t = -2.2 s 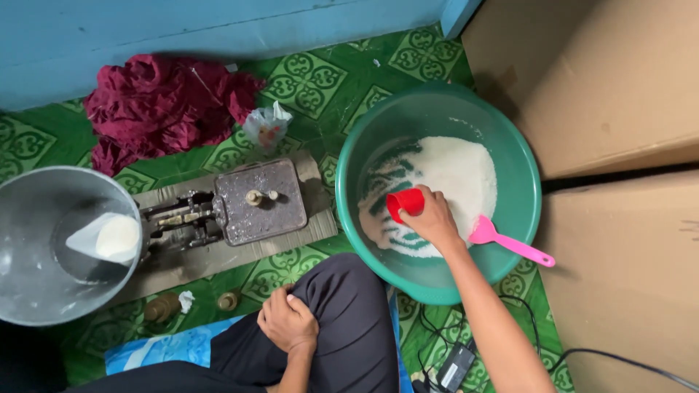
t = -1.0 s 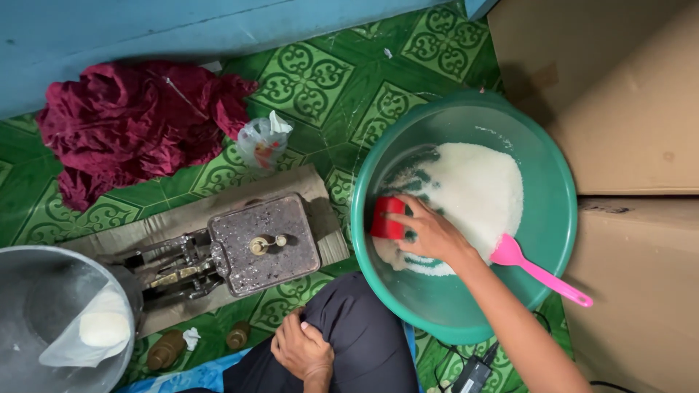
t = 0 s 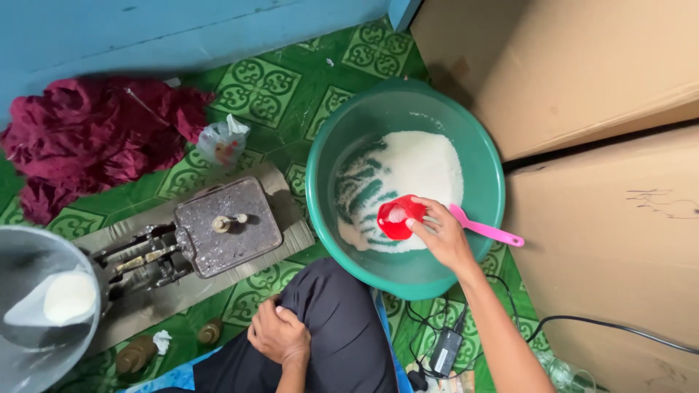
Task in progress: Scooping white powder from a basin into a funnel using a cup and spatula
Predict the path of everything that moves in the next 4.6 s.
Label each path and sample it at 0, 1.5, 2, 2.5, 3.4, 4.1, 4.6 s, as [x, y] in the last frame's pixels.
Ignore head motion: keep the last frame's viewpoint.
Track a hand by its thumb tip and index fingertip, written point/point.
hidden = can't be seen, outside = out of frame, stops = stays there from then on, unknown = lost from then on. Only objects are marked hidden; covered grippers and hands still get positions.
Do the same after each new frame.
red plastic cup: [401, 217] outside outside outside outside outside outside
left hand: [282, 310]/[277, 299] [281, 347]/[280, 319] [281, 346]/[286, 321] [274, 353]/[278, 324] [274, 358]/[275, 326] outside/[267, 331] [274, 353]/[279, 330]
right hand: [408, 222]/[410, 200] outside outside outside outside outside outside

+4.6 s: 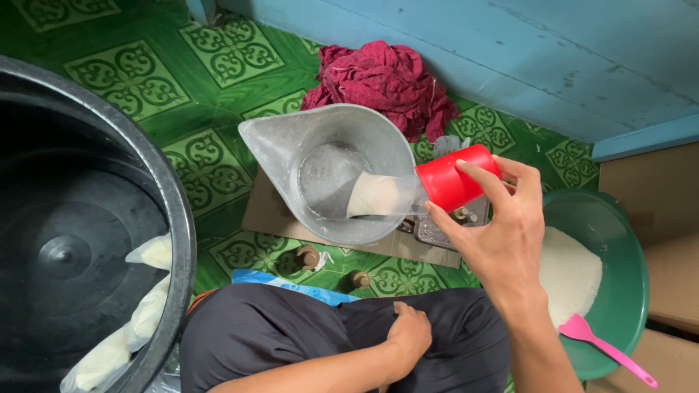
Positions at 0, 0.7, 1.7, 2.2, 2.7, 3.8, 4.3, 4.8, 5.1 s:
red plastic cup: [458, 178] [542, 229] [607, 319] [583, 290] [573, 283] [538, 279] [564, 286] [602, 295] [627, 305]
left hand: [419, 333]/[423, 317] [449, 350]/[437, 348] [462, 314]/[454, 313] [463, 311]/[455, 308] [458, 307]/[448, 300] [460, 306]/[449, 301] [458, 307]/[448, 301] [458, 309]/[449, 302] [460, 312]/[452, 307]
right hand: [433, 206]/[463, 165] [561, 238]/[569, 215] [599, 328]/[620, 319] [570, 299]/[602, 294] [559, 295]/[583, 282] [530, 294]/[540, 269] [570, 295]/[571, 277] [611, 309]/[614, 288] [639, 322]/[640, 295]

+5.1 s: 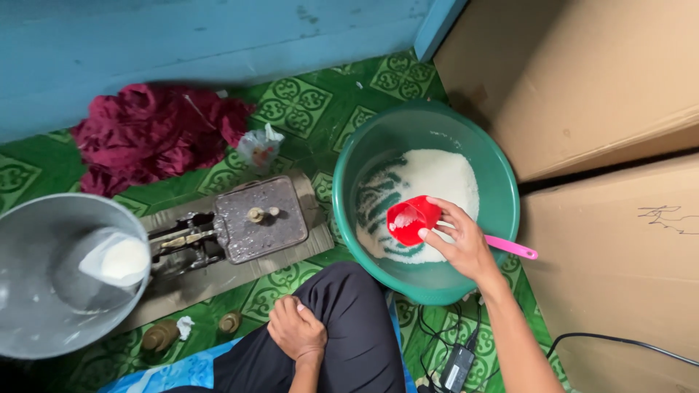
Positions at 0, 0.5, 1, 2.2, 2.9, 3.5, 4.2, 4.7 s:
red plastic cup: [413, 219] [384, 260] [260, 312] [38, 264] [28, 257] [39, 260] [25, 267] [30, 263]
left hand: [303, 306]/[299, 304] [300, 316]/[296, 316] [273, 372]/[258, 363] [266, 352]/[252, 353] stops
right hand: [422, 233]/[427, 200] [405, 277]/[404, 227] [275, 338]/[279, 263] [60, 297]/[33, 230] [56, 291]/[20, 231] [75, 295]/[27, 244] [66, 299]/[7, 255] [67, 297]/[17, 245]

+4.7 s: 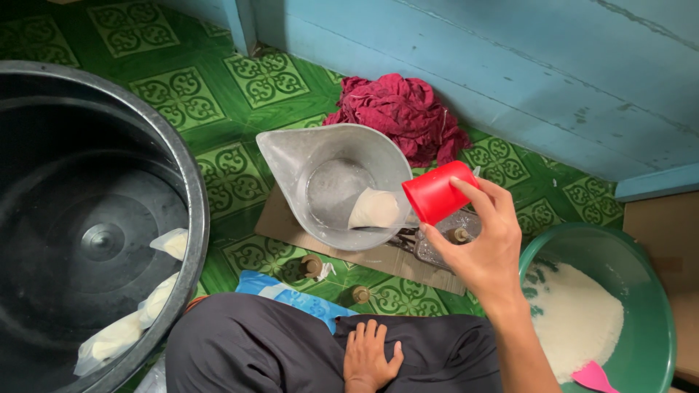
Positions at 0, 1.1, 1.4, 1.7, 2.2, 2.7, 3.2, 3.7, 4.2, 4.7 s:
red plastic cup: [440, 192] [606, 316] [605, 336] [591, 333] [579, 333] [561, 321] [550, 311] [580, 323] [603, 337] [613, 328]
left hand: [400, 346]/[383, 335] [405, 346]/[395, 331] [407, 345]/[398, 329] [412, 341]/[400, 326] [412, 341]/[401, 327] [417, 340]/[404, 327] [415, 341]/[401, 329] [413, 342]/[401, 329] stops
right hand: [430, 227]/[458, 180] [607, 328]/[626, 316] [589, 344]/[633, 338] [575, 344]/[609, 330] [564, 339]/[594, 340] [549, 329]/[572, 327] [545, 326]/[553, 314] [588, 337]/[589, 324] [613, 353]/[619, 340] [629, 347]/[634, 328]

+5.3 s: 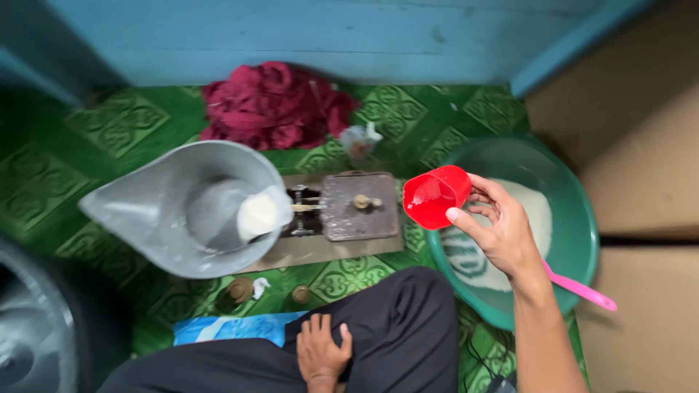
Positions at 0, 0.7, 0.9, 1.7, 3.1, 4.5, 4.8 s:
red plastic cup: [436, 196] [284, 185] [273, 184] [260, 187] [256, 188] stops
right hand: [451, 215]/[461, 177] [291, 216]/[307, 154] [281, 218]/[293, 155] [267, 222]/[275, 158] [265, 223]/[272, 161] [261, 225]/[265, 163] [261, 224]/[272, 161]

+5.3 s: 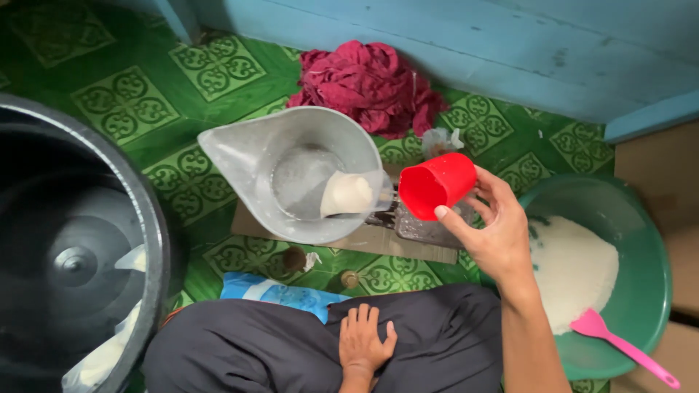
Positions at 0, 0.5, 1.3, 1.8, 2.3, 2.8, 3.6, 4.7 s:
red plastic cup: [436, 186] [522, 231] [589, 308] [599, 286] [574, 279] [547, 261] [516, 266] [540, 284]
right hand: [442, 210]/[469, 168] [535, 254]/[549, 220] [588, 316]/[619, 306] [585, 297]/[619, 282] [559, 286]/[595, 273] [535, 275]/[564, 251] [517, 290]/[523, 250] [535, 296]/[536, 274]

